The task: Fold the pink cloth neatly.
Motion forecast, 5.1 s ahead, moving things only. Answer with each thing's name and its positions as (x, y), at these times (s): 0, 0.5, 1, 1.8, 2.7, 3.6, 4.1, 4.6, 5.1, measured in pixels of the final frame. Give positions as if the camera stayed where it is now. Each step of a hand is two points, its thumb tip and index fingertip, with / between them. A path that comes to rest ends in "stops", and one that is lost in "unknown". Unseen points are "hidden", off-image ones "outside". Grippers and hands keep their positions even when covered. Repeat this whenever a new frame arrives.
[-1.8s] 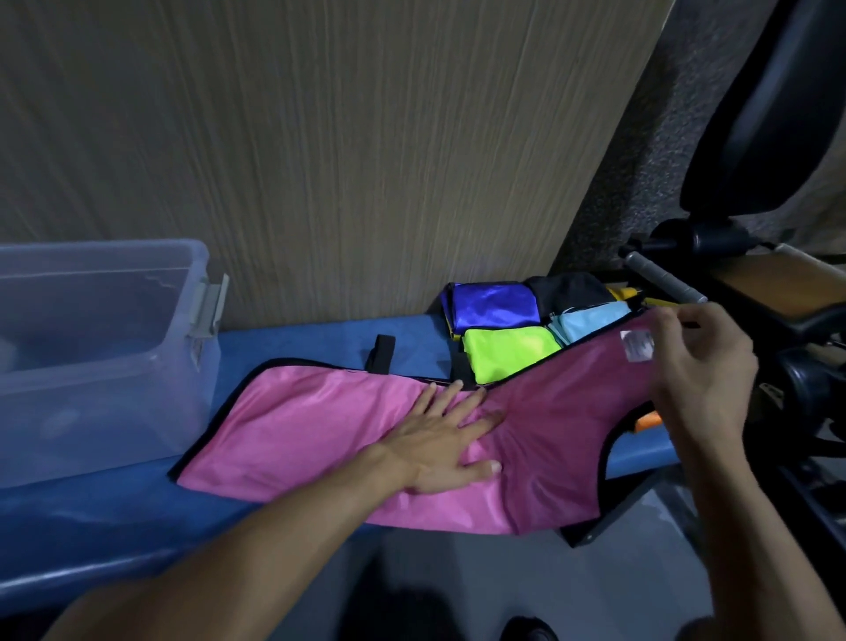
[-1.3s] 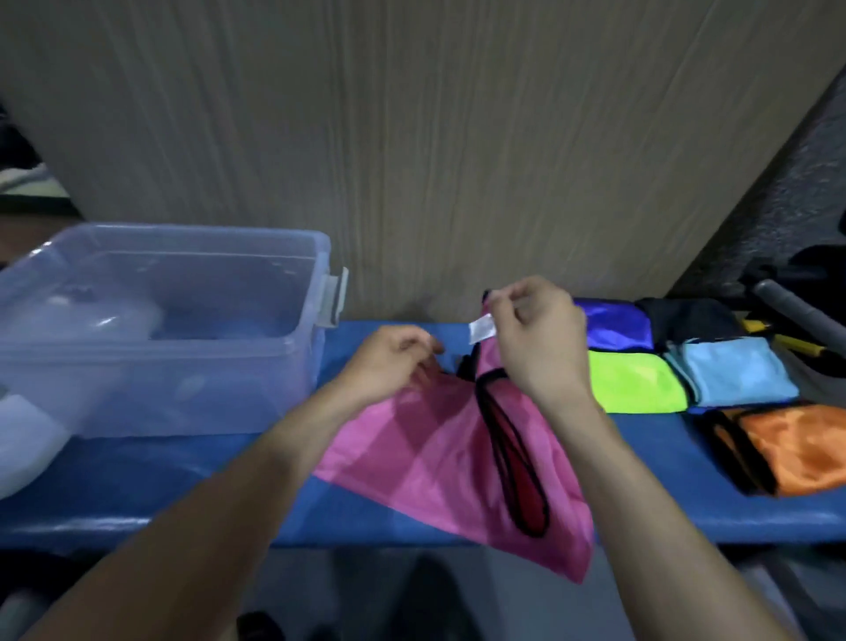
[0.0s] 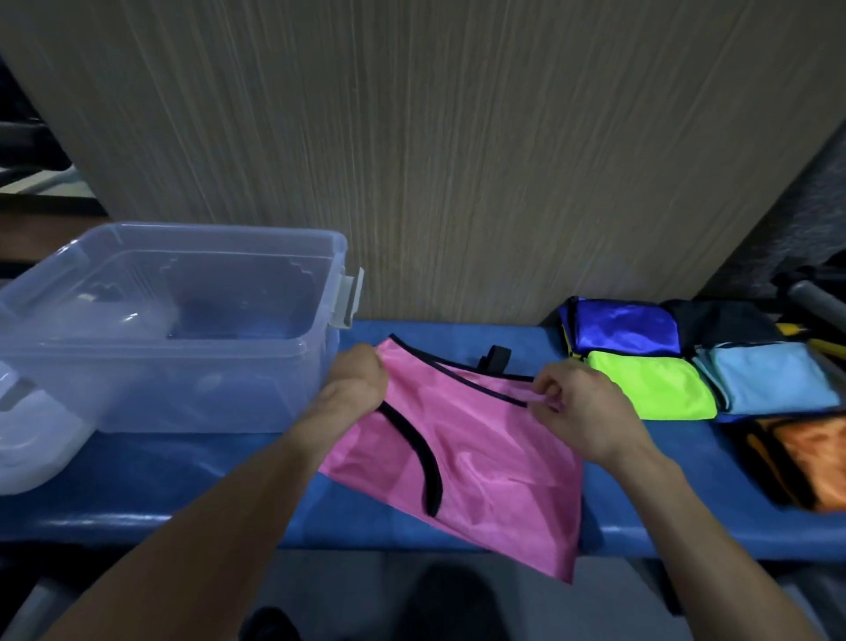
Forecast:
pink cloth with black trim: (469, 456) (468, 453) (452, 435) (449, 436) (446, 433) (463, 455) (452, 446) (466, 450) (477, 453)
left hand: (366, 359)/(364, 365) (358, 375)/(360, 355) (529, 560)/(537, 492) (521, 546)/(516, 532) (538, 546)/(531, 519) (457, 366)/(452, 362) (499, 477)/(490, 403) (502, 478)/(486, 405) (513, 472)/(498, 396)
right hand: (537, 409)/(536, 397) (543, 428)/(546, 423) (564, 435)/(569, 427) (557, 400)/(562, 403) (572, 375)/(562, 371) (549, 385)/(551, 390) (540, 450)/(575, 478) (567, 435)/(575, 466) (556, 451)/(553, 449)

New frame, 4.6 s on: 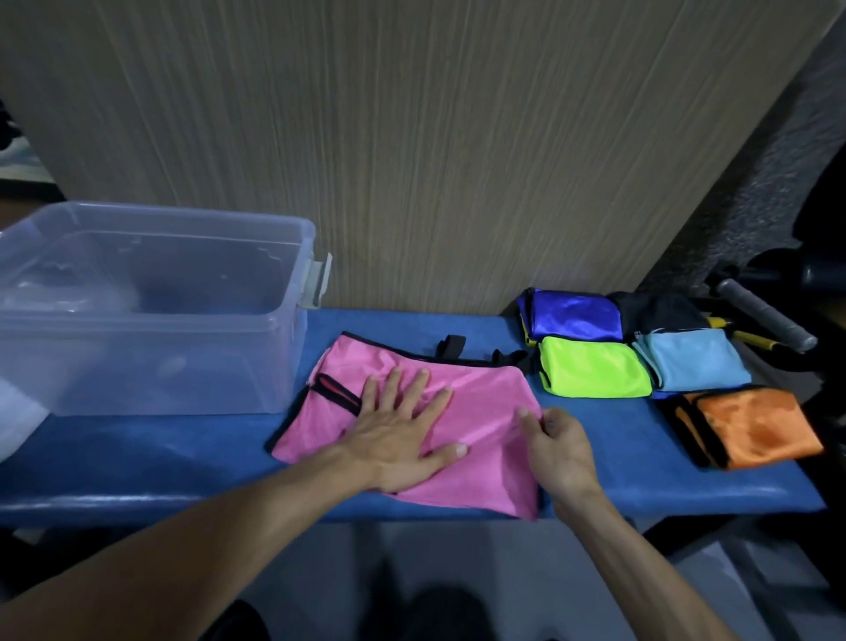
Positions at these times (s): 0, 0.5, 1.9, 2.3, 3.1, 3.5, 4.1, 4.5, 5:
pink cloth with black trim: (430, 426) (439, 428) (374, 395) (376, 399) (366, 406) (363, 406) (377, 397) (438, 397) (420, 408)
left hand: (462, 448)/(448, 385) (472, 443)/(460, 377) (330, 349)/(337, 341) (379, 404)/(406, 375) (282, 460)/(290, 455) (290, 481)/(292, 466) (303, 460)/(311, 452) (374, 298)/(393, 276) (371, 343)/(382, 328)
right hand: (521, 409)/(528, 437) (510, 423)/(508, 422) (348, 488)/(351, 422) (387, 491)/(373, 442) (393, 507)/(364, 459) (396, 493)/(377, 465) (415, 471)/(405, 453) (502, 333)/(492, 340) (465, 396)/(483, 361)

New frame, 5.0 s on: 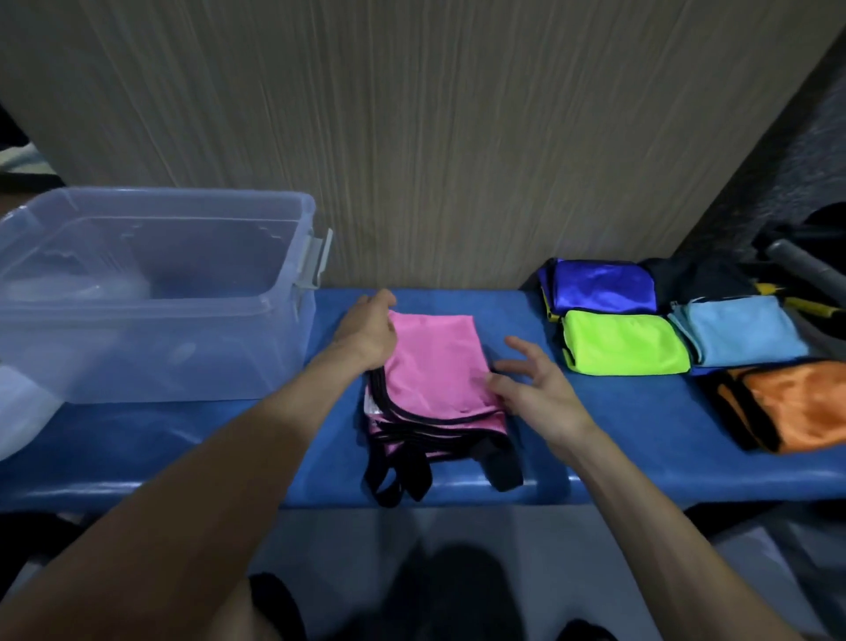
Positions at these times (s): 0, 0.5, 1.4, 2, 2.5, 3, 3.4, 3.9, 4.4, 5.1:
left hand: (381, 323)/(393, 307) (437, 486)/(464, 421) (452, 399)/(441, 412) (451, 478)/(453, 428) (449, 410)/(448, 403) (448, 407)/(452, 409) (448, 415)/(451, 421) (458, 441)/(450, 432) (459, 462)/(438, 448) (454, 471)/(439, 455)
right hand: (480, 377)/(500, 339) (493, 483)/(482, 427) (475, 403)/(491, 398) (504, 424)/(485, 409) (509, 434)/(502, 430) (485, 432)/(482, 432) (482, 427)/(490, 436) (473, 488)/(463, 491) (463, 469)/(469, 466) (456, 398)/(472, 414)

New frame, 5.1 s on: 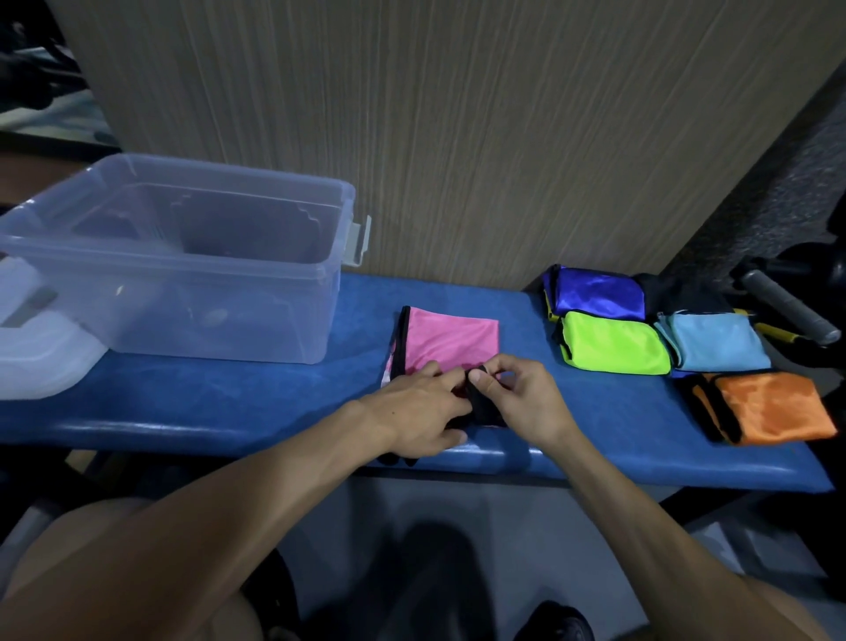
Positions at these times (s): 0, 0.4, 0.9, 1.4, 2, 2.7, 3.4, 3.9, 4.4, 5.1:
pink cloth with black trim: (447, 357) (448, 361) (447, 366) (449, 367) (449, 365) (449, 363) (445, 365) (449, 388) (449, 389) (444, 393)
left hand: (464, 436)/(450, 423) (452, 401)/(461, 403) (391, 472)/(365, 428) (399, 443)/(382, 431) (408, 438)/(408, 429) (407, 366)/(402, 376) (410, 422)/(412, 379) (405, 380)/(378, 402) (408, 349)/(386, 383) (442, 370)/(439, 363)
right hand: (470, 373)/(483, 388) (469, 393)/(488, 385) (469, 384)/(481, 400) (444, 435)/(453, 384) (422, 434)/(457, 400) (436, 446)/(446, 390) (485, 434)/(462, 395) (495, 410)/(483, 393) (486, 371)/(486, 373) (473, 377)/(471, 371)

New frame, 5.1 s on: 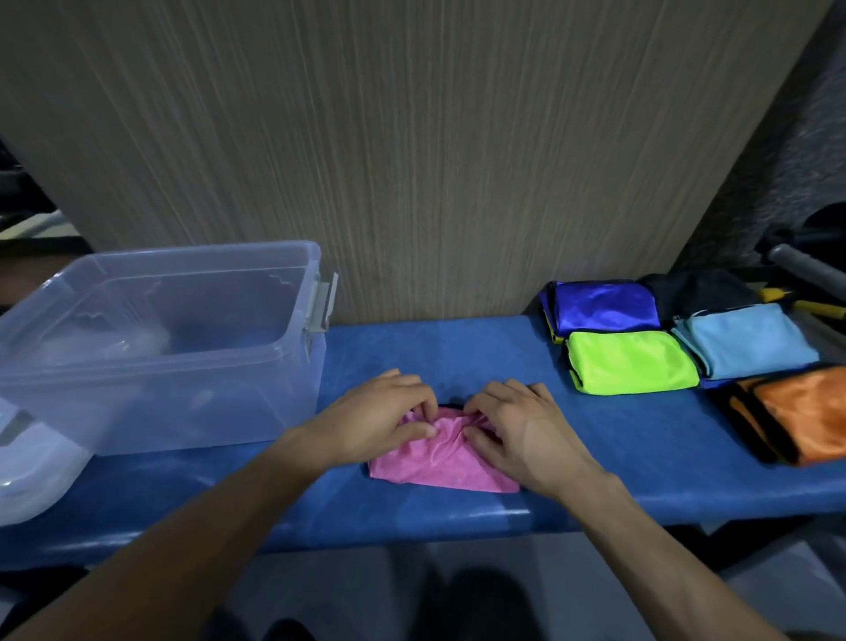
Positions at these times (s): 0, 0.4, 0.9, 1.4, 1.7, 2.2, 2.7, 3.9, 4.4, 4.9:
pink cloth with black trim: (442, 452) (441, 446) (442, 446) (437, 445) (434, 446) (443, 448) (490, 462) (624, 352) (630, 344) (632, 361)
neon green folded cloth: (631, 362) (631, 362) (631, 362) (631, 362) (631, 362) (631, 362) (631, 362) (631, 362) (603, 369) (627, 399)
left hand: (436, 427)/(432, 419) (426, 410)/(423, 398) (428, 409)/(421, 404) (407, 396)/(416, 403) (402, 406)/(409, 401) (403, 400)/(417, 411) (421, 418)/(442, 413) (558, 325)/(566, 335) (566, 315)/(574, 317) (559, 342)/(583, 306)
right hand: (470, 430)/(470, 421) (469, 432)/(464, 416) (427, 413)/(443, 408) (431, 414)/(447, 410) (442, 403)/(448, 410) (477, 398)/(485, 410) (514, 406)/(525, 418) (662, 340)/(686, 362) (616, 339)/(611, 359) (623, 359)/(625, 367)

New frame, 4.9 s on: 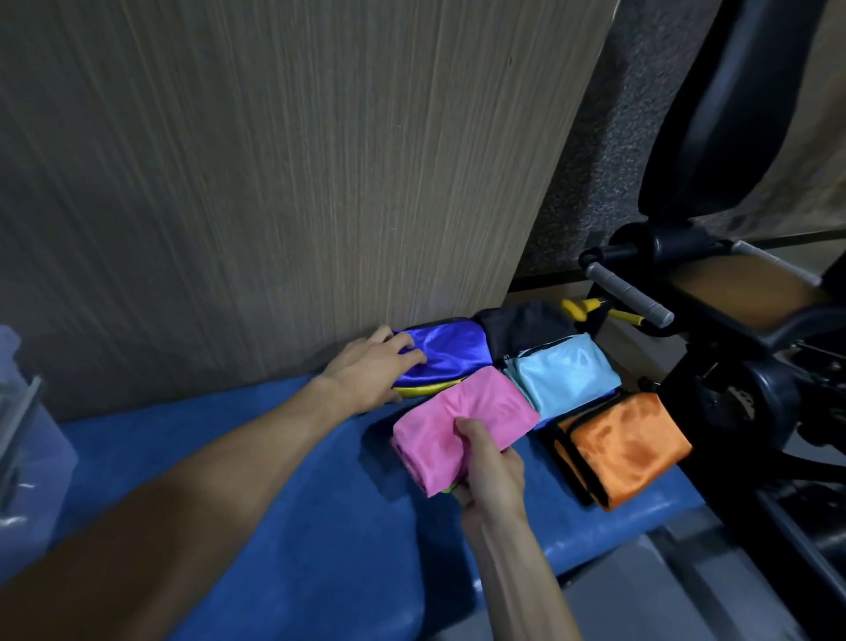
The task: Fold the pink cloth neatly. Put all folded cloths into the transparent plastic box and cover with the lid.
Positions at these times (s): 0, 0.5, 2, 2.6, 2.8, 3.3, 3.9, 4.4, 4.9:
pink cloth with black trim: (463, 426) (505, 354) (544, 404) (677, 441) (667, 434) (684, 476) outside outside outside
neon green folded cloth: (451, 489) (430, 340) (570, 321) (686, 392) (682, 386) (726, 403) hidden outside outside
royal blue and yellow folded cloth bundle: (443, 354) (435, 395) (476, 477) (591, 487) (589, 488) (586, 548) outside outside outside
left hand: (399, 397)/(421, 353) (408, 458)/(412, 429) (525, 405)/(515, 383) (665, 432)/(629, 437) (655, 430)/(626, 447) (685, 481)/(617, 469) outside outside outside
right hand: (454, 425)/(457, 431) (494, 354)/(476, 344) (519, 395)/(514, 402) (651, 432)/(625, 445) (631, 418)/(608, 434) (639, 457)/(619, 462) outside outside outside

